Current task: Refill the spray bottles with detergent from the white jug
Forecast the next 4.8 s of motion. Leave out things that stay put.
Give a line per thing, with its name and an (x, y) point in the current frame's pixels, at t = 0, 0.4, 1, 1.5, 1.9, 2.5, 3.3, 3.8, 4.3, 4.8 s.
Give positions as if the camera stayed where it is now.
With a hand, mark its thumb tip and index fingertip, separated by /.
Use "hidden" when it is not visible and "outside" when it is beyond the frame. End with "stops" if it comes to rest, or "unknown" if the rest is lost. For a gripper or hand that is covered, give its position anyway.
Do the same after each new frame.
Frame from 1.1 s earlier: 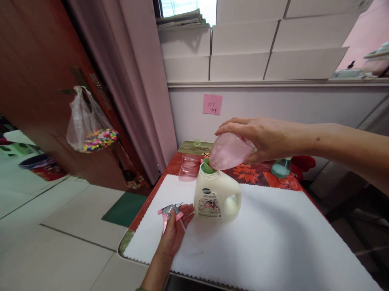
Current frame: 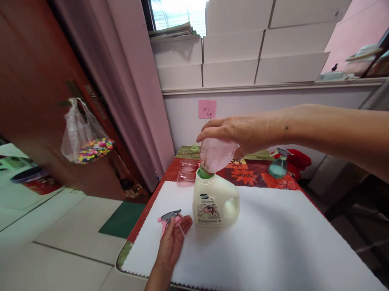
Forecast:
translucent pink bottle: (217, 154) (217, 152) (216, 151) (216, 149) (217, 151) (224, 152) (245, 229) (227, 233) (225, 234) (221, 233)
pink and grey spray head: (171, 217) (170, 216) (170, 216) (170, 216) (171, 215) (171, 216) (139, 191) (175, 203) (175, 206) (170, 208)
left hand: (175, 215)/(180, 216) (173, 216)/(178, 217) (173, 217)/(177, 218) (172, 216)/(177, 220) (171, 217)/(178, 217) (171, 217)/(178, 218) (146, 184)/(160, 182) (186, 199)/(194, 198) (189, 204)/(197, 203) (183, 206)/(192, 205)
right hand: (232, 155)/(197, 145) (228, 158)/(202, 142) (228, 157)/(200, 139) (231, 154)/(199, 130) (220, 143)/(208, 134) (235, 159)/(213, 135) (253, 249)/(244, 209) (231, 260)/(232, 212) (215, 250)/(238, 221) (217, 248)/(234, 237)

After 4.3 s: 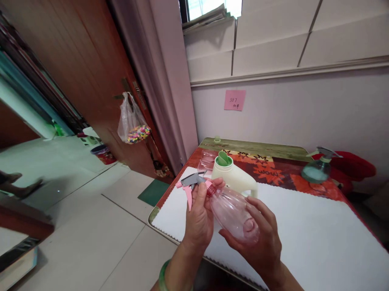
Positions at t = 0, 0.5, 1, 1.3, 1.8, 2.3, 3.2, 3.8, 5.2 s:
translucent pink bottle: (234, 214) (231, 214) (230, 217) (232, 222) (232, 228) (227, 221) (230, 227) (220, 220) hidden
left hand: (204, 182)/(212, 183) (199, 182)/(207, 184) (199, 184)/(210, 185) (203, 184)/(213, 184) (198, 189)/(210, 185) (198, 182)/(207, 181) (199, 187)/(211, 187) (195, 183)/(205, 181) unknown
right hand: (224, 227)/(248, 205) (226, 227)/(241, 217) (219, 229)/(244, 209) (218, 236)/(250, 205) (247, 205)/(209, 221) (213, 242)/(239, 202) (247, 215)/(219, 212) (214, 245)/(225, 206) (274, 180)/(273, 181)

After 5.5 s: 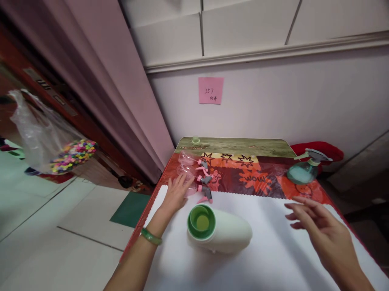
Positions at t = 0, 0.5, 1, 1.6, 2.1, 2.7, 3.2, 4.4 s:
translucent green bottle: (302, 172) (300, 169) (303, 178) (311, 196) (315, 212) (289, 215) (260, 223) (224, 281)
green and grey spray head: (316, 156) (311, 154) (328, 156) (377, 164) (370, 175) (310, 168) (259, 178) hidden
white detergent jug: (219, 230) (219, 230) (219, 230) (224, 235) (217, 201) (219, 211) (213, 216) (213, 216)
left hand: (182, 198)/(193, 178) (180, 195)/(174, 177) (124, 240)/(120, 228) (223, 230)/(207, 203) (217, 194)/(206, 175) (216, 200)/(204, 185) (216, 218)/(191, 183) outside/(197, 280)
right hand: (293, 207)/(293, 199) (295, 174)/(323, 172) unknown

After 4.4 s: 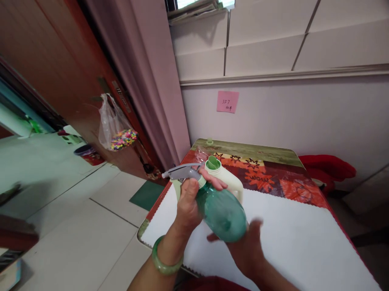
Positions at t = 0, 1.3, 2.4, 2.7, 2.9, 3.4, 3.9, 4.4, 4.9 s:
translucent green bottle: (222, 213) (251, 174) (234, 161) (233, 160) (233, 159) (232, 157) (227, 150) (222, 146) (216, 143)
green and grey spray head: (184, 174) (134, 170) (141, 174) (141, 174) (141, 174) (138, 178) (144, 177) (153, 175) (159, 173)
left hand: (197, 178)/(211, 182) (139, 165)/(152, 167) (150, 173)/(154, 175) (150, 174)/(155, 175) (149, 174)/(154, 176) (141, 175)/(151, 177) (146, 176)/(155, 177) (154, 175)/(162, 175) (164, 174)/(171, 172)
right hand: (242, 219)/(224, 199) (249, 183)/(261, 164) (238, 170)/(242, 148) (235, 168)/(238, 145) (235, 167)/(238, 143) (235, 165)/(234, 140) (230, 160)/(224, 135) (229, 158)/(211, 132) (224, 155)/(208, 131)

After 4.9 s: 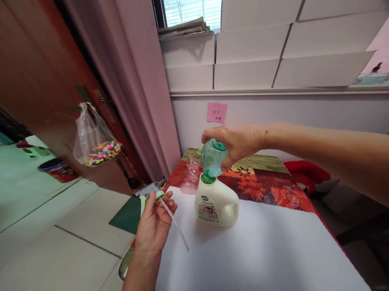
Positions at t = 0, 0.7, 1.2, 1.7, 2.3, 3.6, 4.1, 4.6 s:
translucent green bottle: (213, 157) (216, 157) (228, 157) (234, 218) (233, 213) (216, 224) (209, 229) (200, 226)
green and grey spray head: (150, 192) (157, 190) (158, 181) (145, 170) (186, 179) (174, 187) (171, 192) (166, 189)
left hand: (156, 193)/(163, 190) (165, 190)/(171, 188) (163, 180)/(172, 176) (149, 165)/(158, 165) (194, 180)/(205, 178) (188, 192)/(192, 187) (186, 198)/(192, 193) (201, 254)/(196, 212)
right hand: (222, 170)/(204, 145) (224, 168)/(205, 144) (235, 170)/(224, 144) (241, 233)/(239, 202) (230, 234)/(246, 200) (214, 257)/(225, 207) (204, 273)/(219, 207) (217, 253)/(200, 216)

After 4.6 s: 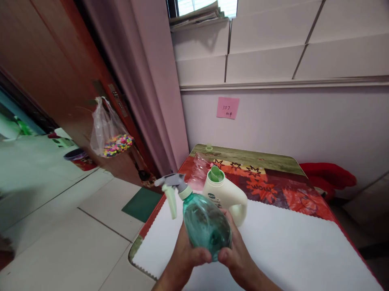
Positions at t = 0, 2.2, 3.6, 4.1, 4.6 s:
translucent green bottle: (206, 224) (212, 150) (213, 154) stops
green and grey spray head: (173, 184) (221, 158) (223, 162) stops
white detergent jug: (225, 196) (225, 196) (185, 205) (184, 203) (183, 199)
left hand: (206, 255)/(202, 210) (208, 149)/(209, 141) (174, 206)/(168, 201) unknown
right hand: (223, 257)/(206, 214) (262, 220)/(264, 207) (261, 252)/(256, 247) (303, 240)/(315, 228) (314, 233)/(315, 224)

